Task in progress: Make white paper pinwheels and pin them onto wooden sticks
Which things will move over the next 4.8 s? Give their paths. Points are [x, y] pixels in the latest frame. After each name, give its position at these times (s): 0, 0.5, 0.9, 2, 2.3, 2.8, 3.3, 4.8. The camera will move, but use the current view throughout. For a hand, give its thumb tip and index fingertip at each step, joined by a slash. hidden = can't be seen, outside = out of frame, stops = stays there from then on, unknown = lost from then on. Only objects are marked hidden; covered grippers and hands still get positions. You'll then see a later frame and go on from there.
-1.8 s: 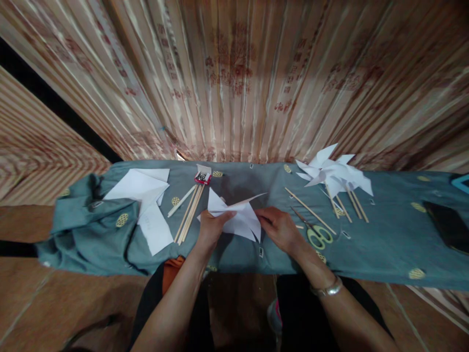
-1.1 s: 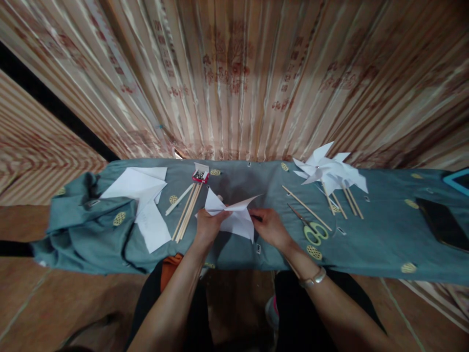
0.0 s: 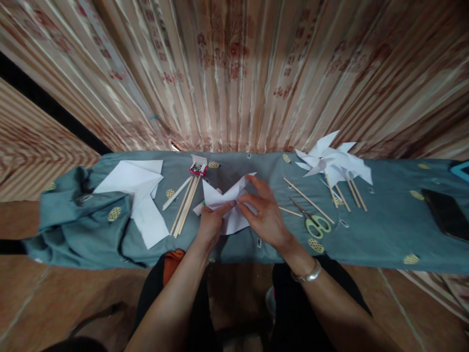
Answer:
white paper pinwheel: [233, 203] [233, 204] [234, 206] [236, 205] [236, 205] [232, 202] [239, 205] [245, 205]
thin wooden stick: [280, 208] [280, 208] [280, 208] [272, 201] [272, 200] [279, 206] hidden hidden
left hand: [236, 201]/[232, 195] [237, 201]/[232, 196] [238, 203]/[233, 199] [235, 202]/[231, 199] [235, 203]/[232, 200] [232, 199]/[226, 195] [241, 202]/[235, 199] [248, 202]/[242, 198]
right hand: [241, 204]/[235, 204] [240, 203]/[237, 204] [239, 205]/[239, 208] [270, 198]/[270, 198] [271, 201]/[270, 198] [269, 210]/[267, 212] [266, 194]/[262, 197] [252, 207]/[252, 200]

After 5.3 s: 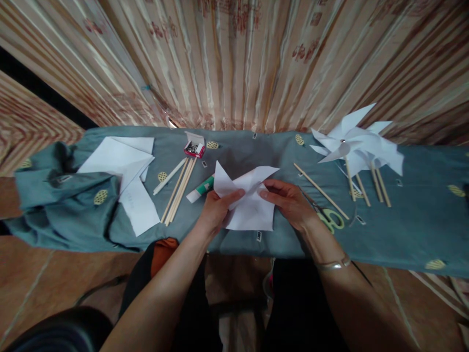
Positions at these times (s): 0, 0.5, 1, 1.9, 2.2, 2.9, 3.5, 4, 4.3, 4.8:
left hand: [249, 191]/[242, 186] [247, 188]/[243, 185] [248, 192]/[244, 187] [247, 192]/[243, 190] [247, 193]/[243, 191] [248, 198]/[242, 191] stops
right hand: [259, 194]/[258, 188] [255, 192]/[255, 187] [253, 196]/[254, 189] [254, 200]/[248, 197] [251, 202]/[247, 198] [252, 200]/[249, 198] [248, 199]/[248, 188] stops

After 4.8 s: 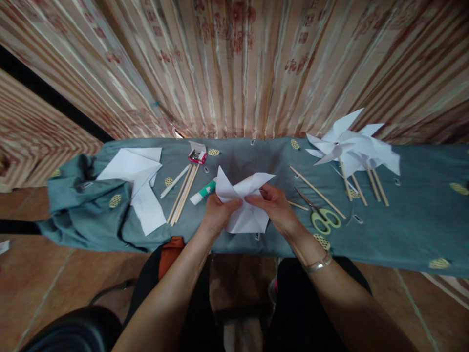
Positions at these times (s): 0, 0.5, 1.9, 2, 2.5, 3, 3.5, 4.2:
left hand: [245, 201]/[241, 195] [246, 201]/[241, 196] [238, 198]/[232, 190] [238, 198]/[232, 191] [247, 201]/[241, 195] stops
right hand: [246, 198]/[247, 189] [246, 198]/[248, 190] [275, 224]/[258, 212] [270, 227]/[258, 212] [263, 221]/[255, 221] [253, 210]/[249, 211] [253, 207]/[250, 210] [252, 204]/[253, 208]

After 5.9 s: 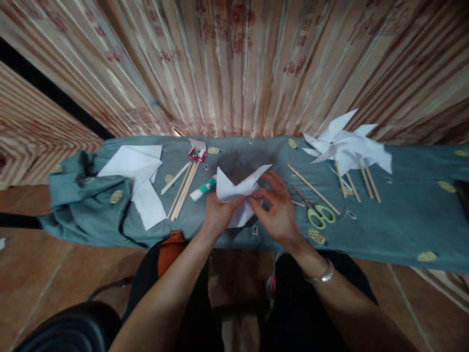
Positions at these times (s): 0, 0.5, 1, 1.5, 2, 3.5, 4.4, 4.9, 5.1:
white paper pinwheel: [242, 196] [218, 186] [222, 190] [239, 196] [238, 198] [241, 201] [239, 202] [240, 205] [240, 206]
thin wooden stick: [278, 196] [270, 191] [267, 190] [272, 195] stops
left hand: [246, 196]/[240, 190] [222, 186]/[212, 180] [225, 190]/[218, 186] [243, 197]/[238, 193] [244, 199]/[239, 195] [243, 204]/[241, 196] [242, 203]/[237, 198] stops
right hand: [252, 197]/[252, 200] [278, 195]/[272, 195] [268, 195]/[264, 196] [250, 202]/[246, 202] [250, 202]/[246, 201] unknown

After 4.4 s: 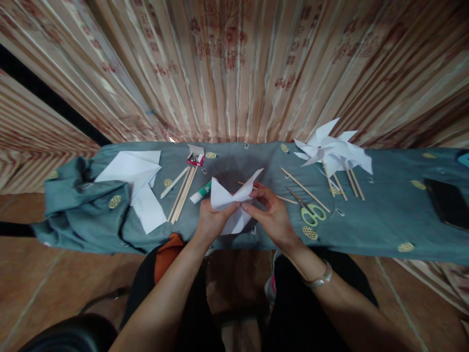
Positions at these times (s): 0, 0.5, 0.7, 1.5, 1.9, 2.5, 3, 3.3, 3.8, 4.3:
white paper pinwheel: [238, 202] [239, 205] [239, 206] [238, 209] [240, 209] [240, 209] [239, 212] [238, 213] stops
left hand: [241, 203]/[236, 199] [241, 205]/[236, 200] [242, 206]/[236, 201] [240, 207]/[237, 203] [240, 208]/[238, 203] [241, 209]/[237, 204] [239, 212]/[236, 207] [239, 213]/[235, 207] [239, 215]/[235, 210] [241, 218]/[234, 217]
right hand: [243, 205]/[250, 198] [242, 207]/[248, 187] [243, 208]/[247, 188] [241, 210]/[245, 193] [242, 211]/[246, 195] [241, 211]/[242, 202] [240, 214]/[238, 209] [239, 215]/[236, 211] stops

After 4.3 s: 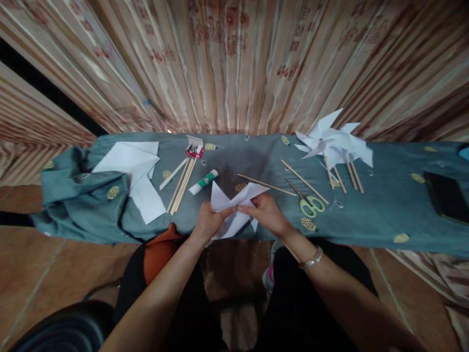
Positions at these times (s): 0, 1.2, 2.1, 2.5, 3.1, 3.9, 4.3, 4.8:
white paper pinwheel: [236, 206] [235, 204] [236, 203] [236, 204] [236, 204] [231, 209] [221, 206] [277, 164]
left hand: [240, 208]/[233, 208] [238, 205]/[233, 201] [237, 204]/[231, 198] [239, 205]/[232, 198] [239, 205]/[231, 197] [233, 209]/[228, 200] [226, 206]/[221, 198] [219, 195]/[218, 185]
right hand: [236, 208]/[235, 203] [236, 205]/[236, 198] [238, 204]/[238, 195] [237, 204]/[236, 195] [236, 205]/[237, 196] [232, 211]/[232, 199] [223, 208]/[223, 196] [278, 168]/[283, 160]

